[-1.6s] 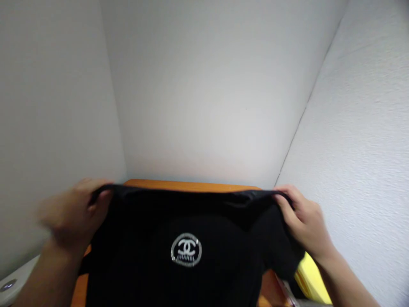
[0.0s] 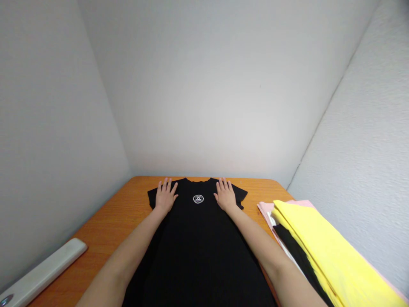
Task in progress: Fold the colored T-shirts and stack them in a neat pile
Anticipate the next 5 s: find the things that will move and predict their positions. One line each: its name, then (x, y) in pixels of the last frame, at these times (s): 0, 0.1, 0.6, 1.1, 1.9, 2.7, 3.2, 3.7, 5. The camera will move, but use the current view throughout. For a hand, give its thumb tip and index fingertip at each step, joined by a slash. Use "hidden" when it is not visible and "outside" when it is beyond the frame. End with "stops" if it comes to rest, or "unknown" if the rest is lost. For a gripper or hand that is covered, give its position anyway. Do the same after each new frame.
black T-shirt with white logo: (198, 235) (199, 241) (199, 241) (199, 241) (197, 246) (206, 263) (182, 254) (178, 260) (182, 269)
left hand: (179, 196)/(178, 186) (190, 205)/(189, 193) (174, 241)/(166, 224) (172, 244)/(165, 226) outside outside outside/(145, 305) outside (136, 288)/(138, 289)
right hand: (212, 195)/(217, 185) (204, 207)/(210, 194) (230, 260)/(236, 234) (235, 270)/(240, 240) (243, 193)/(246, 191) unknown

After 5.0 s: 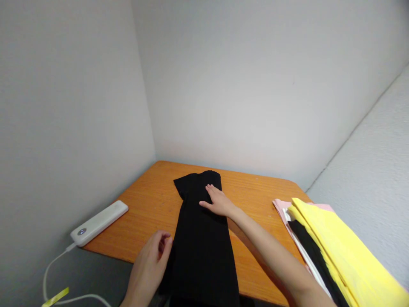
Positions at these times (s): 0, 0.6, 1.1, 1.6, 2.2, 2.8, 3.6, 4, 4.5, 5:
black T-shirt with white logo: (203, 235) (198, 217) (198, 217) (198, 225) (204, 221) (204, 216) (203, 217) (203, 230) stops
left hand: (172, 238)/(171, 240) (178, 178)/(176, 177) (185, 177)/(182, 177) (205, 176)/(201, 176) (201, 202)/(202, 190) (195, 203)/(199, 197) (188, 202)/(196, 199) (194, 204)/(199, 207) (187, 234)/(195, 220) (158, 274)/(189, 266)
right hand: (200, 203)/(205, 188) (187, 195)/(195, 181) (187, 195)/(195, 180) (185, 200)/(193, 191) (198, 186)/(196, 190) (200, 184)/(200, 178) (206, 182)/(205, 183) (203, 186)/(196, 183) (209, 207)/(205, 195) outside/(227, 265)

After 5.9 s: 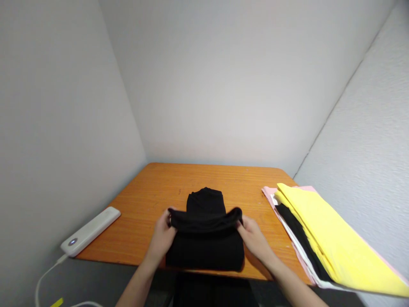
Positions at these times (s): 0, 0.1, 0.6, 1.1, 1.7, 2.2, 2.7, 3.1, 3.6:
black T-shirt with white logo: (206, 235) (205, 222) (205, 223) (204, 229) (214, 254) (220, 258) (289, 251) (346, 223) (331, 232)
left hand: (180, 216)/(181, 214) (188, 198)/(187, 196) (198, 201)/(199, 191) (201, 207)/(199, 196) (201, 225)/(192, 224) (203, 229)/(196, 230) (272, 214)/(260, 208) (317, 182)/(302, 176) (313, 196)/(312, 187)
right hand: (232, 218)/(230, 227) (225, 200)/(227, 211) (211, 200)/(214, 191) unknown

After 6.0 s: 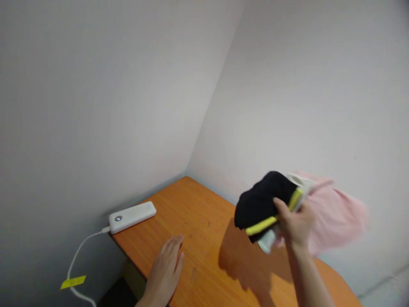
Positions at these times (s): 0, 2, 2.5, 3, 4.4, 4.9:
black T-shirt with white logo: (261, 198) (176, 194) stops
pink T-shirt: (332, 215) (233, 292) (249, 303) (244, 302) hidden hidden
stack of folded yellow, black and white T-shirts: (272, 225) (190, 183) stops
left hand: (181, 253)/(185, 239) (213, 223)/(211, 218) (213, 254)/(217, 253) (202, 296)/outside outside outside

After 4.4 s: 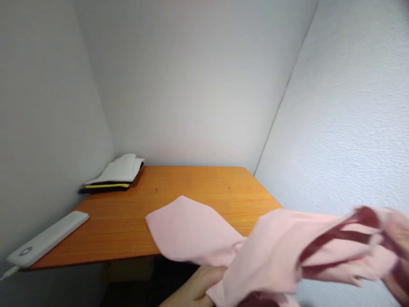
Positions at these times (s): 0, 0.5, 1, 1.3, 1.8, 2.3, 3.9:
pink T-shirt: (262, 252) (240, 278) (226, 197) (204, 208) (204, 200) (204, 200) (206, 208)
left hand: (214, 263)/(217, 260) (141, 223)/(143, 218) (151, 121)/(146, 115) (174, 173)/(175, 172) (169, 186)/(163, 181) (168, 180)/(164, 174) (201, 244)/(203, 237)

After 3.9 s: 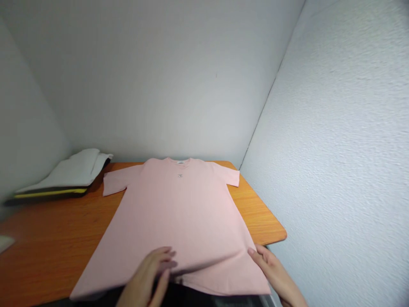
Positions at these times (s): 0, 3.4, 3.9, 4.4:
pink T-shirt: (178, 220) hidden hidden (167, 214)

